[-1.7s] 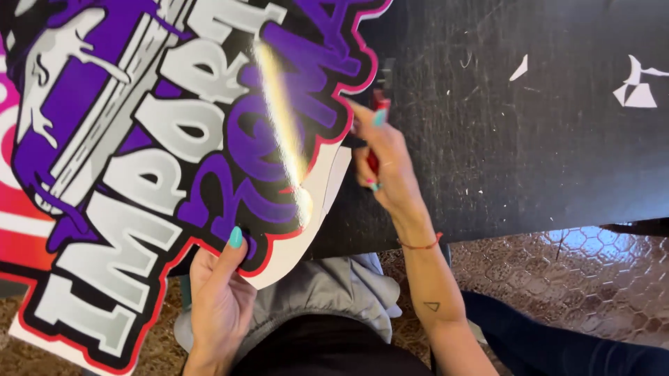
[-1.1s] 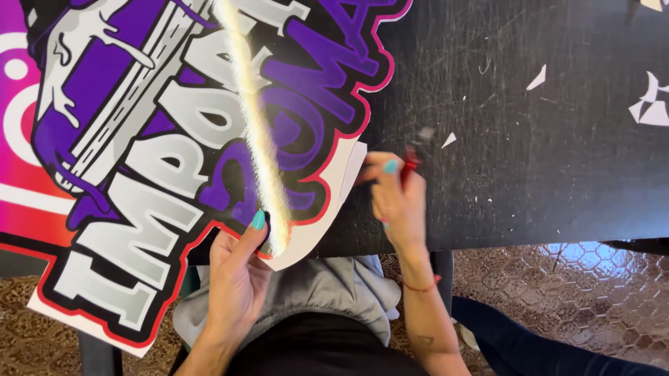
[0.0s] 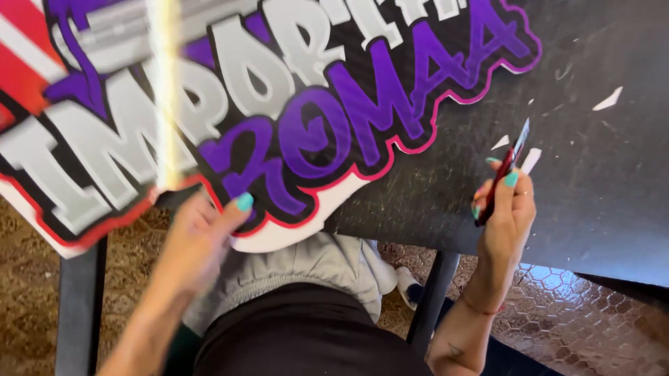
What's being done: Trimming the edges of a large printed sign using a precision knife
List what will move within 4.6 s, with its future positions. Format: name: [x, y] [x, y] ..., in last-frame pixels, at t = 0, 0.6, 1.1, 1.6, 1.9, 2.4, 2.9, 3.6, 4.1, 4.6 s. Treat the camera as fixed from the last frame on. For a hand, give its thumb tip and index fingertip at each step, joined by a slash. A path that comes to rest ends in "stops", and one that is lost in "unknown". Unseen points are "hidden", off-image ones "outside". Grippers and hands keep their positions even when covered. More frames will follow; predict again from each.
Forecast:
large printed graffiti-style sign: [246, 73] [309, 42] [302, 20] stops
red precision knife: [504, 172] [418, 147] [351, 141] [355, 145] [354, 148] [371, 146] [350, 147] [330, 143] [331, 144] [324, 139]
left hand: [249, 199]/[236, 214] [210, 113]/[187, 91] [280, 125]/[313, 78] [281, 125]/[312, 80] [281, 125]/[312, 80] [279, 126]/[311, 82] [287, 129]/[319, 77] stops
right hand: [514, 171]/[503, 164] [421, 163]/[422, 126] [385, 148]/[346, 139] [380, 147]/[341, 141] [377, 147]/[335, 140] [401, 150]/[349, 139] [369, 175]/[355, 142] [345, 170]/[328, 135] [347, 171]/[330, 135] [341, 167]/[323, 132]

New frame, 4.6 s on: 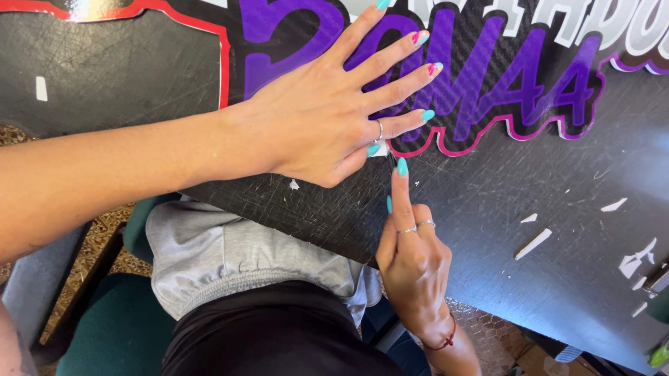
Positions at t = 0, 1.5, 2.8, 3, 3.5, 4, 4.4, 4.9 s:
large printed graffiti-style sign: [429, 47] [429, 47] [358, 49] [370, 54] [372, 55] [369, 50] [372, 46] [368, 45]
red precision knife: [395, 178] [441, 181] [477, 236] [454, 225] [416, 218] [420, 211] stops
left hand: [370, 157]/[425, 118] [385, 189]/[463, 125] [272, 173]/[237, 104] [348, 188]/[330, 149] [366, 179]/[343, 151] [366, 179]/[346, 144] stops
right hand: [399, 209]/[402, 175] [409, 164]/[422, 197] [472, 241]/[479, 206] [441, 253]/[464, 220] [414, 242]/[427, 209] [419, 246]/[433, 205] stops

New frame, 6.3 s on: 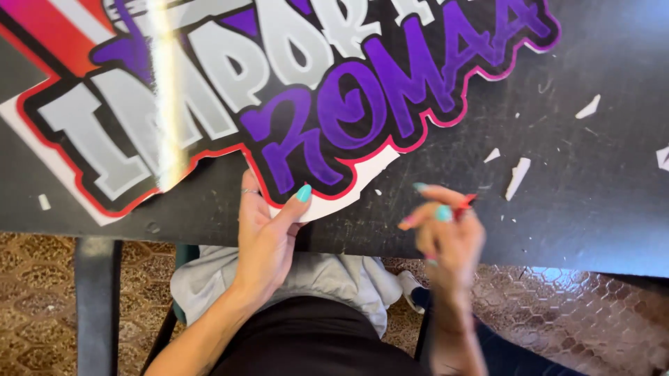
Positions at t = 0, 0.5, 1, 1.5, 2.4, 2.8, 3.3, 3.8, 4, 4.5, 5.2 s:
large printed graffiti-style sign: [267, 78] [270, 53] [255, 53] [330, 68] [300, 73] stops
red precision knife: [460, 207] [423, 162] [423, 176] [309, 146] [281, 165] [278, 164] [280, 165] [287, 169] [293, 170] [304, 169] [320, 164]
left hand: [305, 190]/[280, 164] [312, 195]/[290, 155] [273, 190]/[246, 137] [163, 152]/[122, 97] [239, 169]/[247, 105] [253, 178]/[250, 102] [252, 170]/[256, 102] [257, 171]/[258, 100] [258, 172]/[258, 101] [259, 173]/[259, 103] [254, 175]/[256, 107]
right hand: [437, 206]/[430, 186] [396, 159]/[391, 182] [415, 187]/[395, 184] [338, 161]/[311, 128] [314, 176]/[275, 158] [307, 186]/[270, 154] [299, 171]/[288, 166] [305, 176]/[264, 159] [308, 175]/[269, 160] [323, 170]/[276, 158] [343, 168]/[296, 155]

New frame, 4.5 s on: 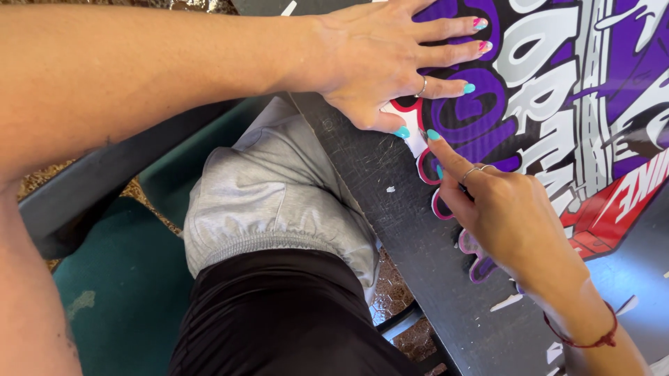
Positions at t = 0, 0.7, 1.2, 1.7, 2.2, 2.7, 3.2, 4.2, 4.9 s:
large printed graffiti-style sign: [549, 115] [549, 115] [549, 115] [549, 115] [466, 50] [508, 117] [508, 117] [495, 32] [512, 77]
red precision knife: [446, 169] [449, 175] [449, 174] [448, 182] [550, 274] [527, 233] [523, 232] [493, 277] [585, 304]
wide curved white scrap: hidden hidden hidden hidden hidden [493, 204] [491, 204] [563, 270] [563, 270]
left hand: [402, 135]/[462, 91] [395, 132]/[458, 91] [395, 133]/[458, 90] [400, 141]/[465, 93] [436, 211]/[493, 168] [483, 237]/[506, 209] [486, 242]/[508, 216] [411, 123]/[438, 54] [486, 211]/[531, 206]
right hand: [458, 184]/[435, 141] [462, 194]/[438, 151] [459, 207]/[441, 154] [455, 200]/[439, 157] [541, 281]/[545, 261] [518, 217]/[506, 232] [514, 220]/[495, 219] [494, 257]/[489, 247] [592, 301]/[583, 287]

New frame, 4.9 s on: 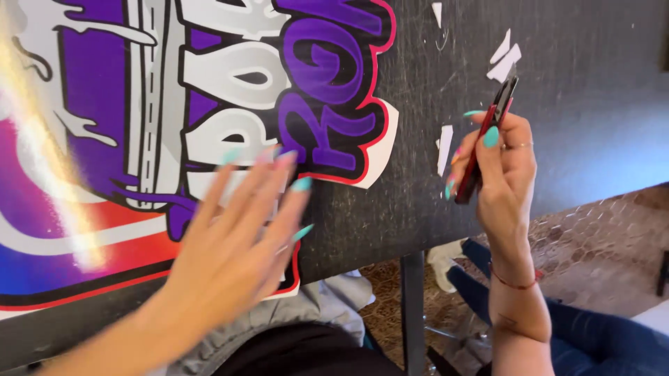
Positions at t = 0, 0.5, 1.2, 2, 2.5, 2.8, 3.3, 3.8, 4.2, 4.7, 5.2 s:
large printed graffiti-style sign: [178, 131] [233, 47] stops
red precision knife: [487, 136] [417, 121] [422, 110] [425, 118] [426, 117] [426, 122] [416, 128] [407, 126] [405, 127] [404, 130] [400, 134]
left hand: [288, 230]/[301, 189] [353, 156]/[373, 101] [347, 156]/[369, 99] [348, 156]/[371, 98] [348, 157]/[371, 100] [347, 160]/[374, 97] [351, 155]/[375, 98] [347, 152]/[371, 99] stops
right hand: [484, 131]/[473, 119] [450, 129]/[416, 109] [455, 114]/[401, 101] [460, 130]/[404, 107] [456, 127]/[406, 105] [451, 133]/[405, 110] [438, 149]/[407, 117] [421, 151]/[402, 114] [417, 153]/[401, 116] [415, 158]/[403, 121] [408, 161]/[400, 123]

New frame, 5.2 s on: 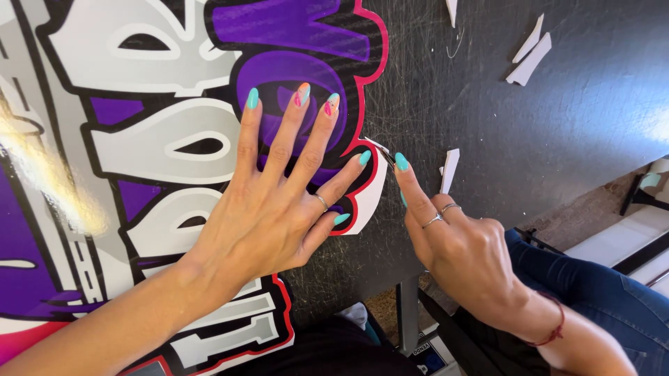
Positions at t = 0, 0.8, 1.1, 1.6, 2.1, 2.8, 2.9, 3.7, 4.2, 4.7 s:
red precision knife: [402, 175] [396, 180] [396, 180] [394, 184] [393, 188] [389, 190] [389, 191] [387, 195] [385, 196] [383, 198]
left hand: [338, 217]/[364, 155] [337, 213]/[365, 151] [337, 212]/[366, 151] [338, 210]/[364, 152] [337, 210]/[365, 150] [334, 209]/[365, 149] [334, 208]/[366, 149] stops
right hand: [412, 205]/[403, 167] [402, 205]/[401, 170] [401, 208]/[402, 173] [395, 213]/[398, 176] [395, 215]/[400, 179] [393, 219]/[400, 185] [392, 218]/[399, 185] [390, 220]/[398, 187] [387, 225]/[396, 191] [383, 231]/[394, 196]

